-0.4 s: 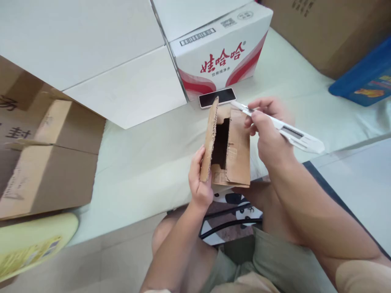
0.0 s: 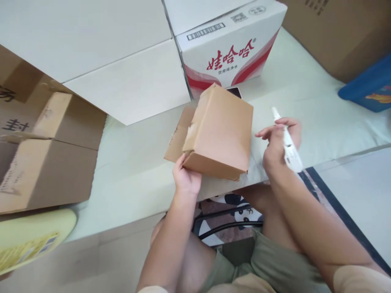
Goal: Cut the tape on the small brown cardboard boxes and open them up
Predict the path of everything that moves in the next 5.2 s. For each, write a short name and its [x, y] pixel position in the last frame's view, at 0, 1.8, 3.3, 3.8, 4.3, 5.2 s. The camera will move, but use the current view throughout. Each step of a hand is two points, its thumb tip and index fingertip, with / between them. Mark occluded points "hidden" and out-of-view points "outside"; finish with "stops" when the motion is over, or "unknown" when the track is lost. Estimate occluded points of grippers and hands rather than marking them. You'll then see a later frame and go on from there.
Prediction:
small brown cardboard box: [215, 134] [211, 126] [209, 150] [207, 155] [194, 151] [187, 125]
white utility knife: [288, 145] [265, 152] [286, 148] [287, 149] [251, 149] [261, 146]
left hand: [185, 153]/[188, 148] [176, 148]/[179, 137] unknown
right hand: [281, 123]/[275, 124] [242, 138]/[239, 142] [257, 135]/[255, 140] [257, 137]/[253, 141] [234, 138]/[237, 140] [235, 134]/[235, 142]

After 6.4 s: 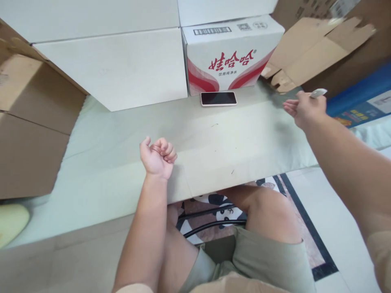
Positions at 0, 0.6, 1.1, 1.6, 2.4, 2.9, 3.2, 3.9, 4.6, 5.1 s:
small brown cardboard box: [315, 50] [287, 72] stops
small brown cardboard box: [29, 155] [29, 155] [29, 155] [8, 160] [191, 187] [191, 153] [175, 148] [192, 172] [171, 169] [212, 147]
white utility knife: [317, 94] [209, 113] [23, 173] [8, 167] [234, 223] [248, 129] [242, 170] [241, 183] [235, 158] [270, 157]
left hand: [145, 131]/[155, 152] [122, 147]/[119, 172] [51, 176]/[57, 205] outside/[11, 243] [112, 145]/[131, 130] [60, 139]/[114, 144] [38, 156]/[99, 154] [174, 146]/[176, 144] [124, 159]/[129, 157] [163, 150]/[183, 150]
right hand: [297, 96]/[297, 96] [193, 129]/[191, 132] [18, 176]/[36, 171] outside [211, 197]/[221, 199] [222, 114]/[219, 114] [230, 152]/[224, 144] [217, 167]/[207, 173] [218, 147]/[218, 150] [250, 151]/[245, 146]

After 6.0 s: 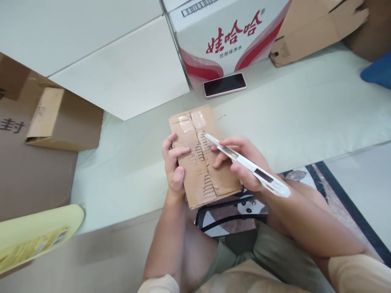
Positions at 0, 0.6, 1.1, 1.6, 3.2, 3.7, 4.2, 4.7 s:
small brown cardboard box: [203, 156] [200, 152] [200, 151] [200, 151] [205, 161] [188, 185] [200, 181] [221, 193]
white utility knife: [252, 168] [257, 210] [272, 209] [250, 192] [285, 199] [258, 203] [261, 218] [279, 255]
left hand: [182, 169]/[189, 153] [184, 165]/[190, 151] [183, 165]/[190, 151] [182, 163]/[189, 151] [203, 187]/[190, 164] [181, 230]/[167, 196] [191, 239]/[183, 202] [198, 234]/[198, 218]
right hand: [228, 172]/[217, 148] [222, 181]/[217, 187] [228, 186]/[229, 195] [225, 173]/[221, 181] [260, 185]/[254, 170] [239, 208]/[244, 194] [237, 216]/[243, 201] [252, 250]/[259, 226]

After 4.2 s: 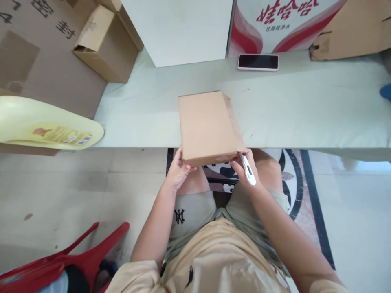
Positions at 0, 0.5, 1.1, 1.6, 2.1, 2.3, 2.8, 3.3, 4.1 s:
small brown cardboard box: [210, 129] [222, 147] [227, 148] [237, 163] [231, 150] [216, 150] [215, 197] [206, 203] [206, 204]
white utility knife: [247, 168] [249, 198] [250, 197] [261, 202] [273, 208] [283, 195] [367, 282] [309, 256] [297, 233]
left hand: [190, 165]/[187, 146] [193, 170]/[194, 165] [199, 177]/[200, 161] [206, 178]/[200, 163] [189, 167]/[197, 163] [184, 172]/[176, 160] [187, 199]/[180, 190] [185, 200]/[180, 192] [187, 201]/[183, 193]
right hand: [230, 162]/[237, 156] [231, 189]/[242, 179] [227, 190]/[232, 187] unknown

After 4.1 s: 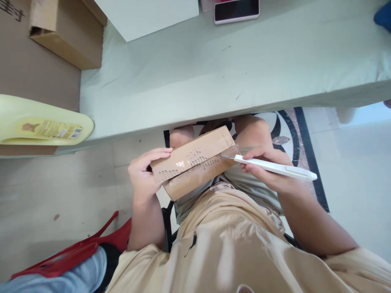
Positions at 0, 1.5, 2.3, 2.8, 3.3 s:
small brown cardboard box: [194, 163] [209, 135] [217, 128] [220, 125] [213, 122]
white utility knife: [274, 167] hidden [260, 160] [266, 159] [267, 154]
left hand: [176, 163]/[171, 157] [178, 148]/[181, 147] [190, 160]/[186, 149] [201, 165]/[198, 146] [196, 156]/[185, 140]

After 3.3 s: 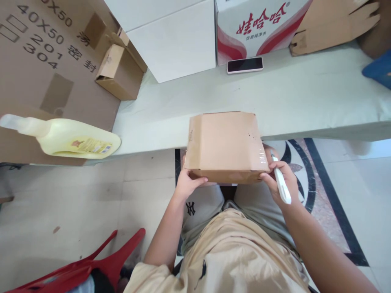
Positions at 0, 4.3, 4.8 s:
small brown cardboard box: [226, 147] [294, 117] [341, 60]
white utility knife: [281, 183] [363, 184] [384, 103]
left hand: [209, 178]/[199, 161] [200, 138]/[195, 129] [209, 128]/[207, 118]
right hand: [258, 173]/[269, 170] [324, 153]/[327, 165] unknown

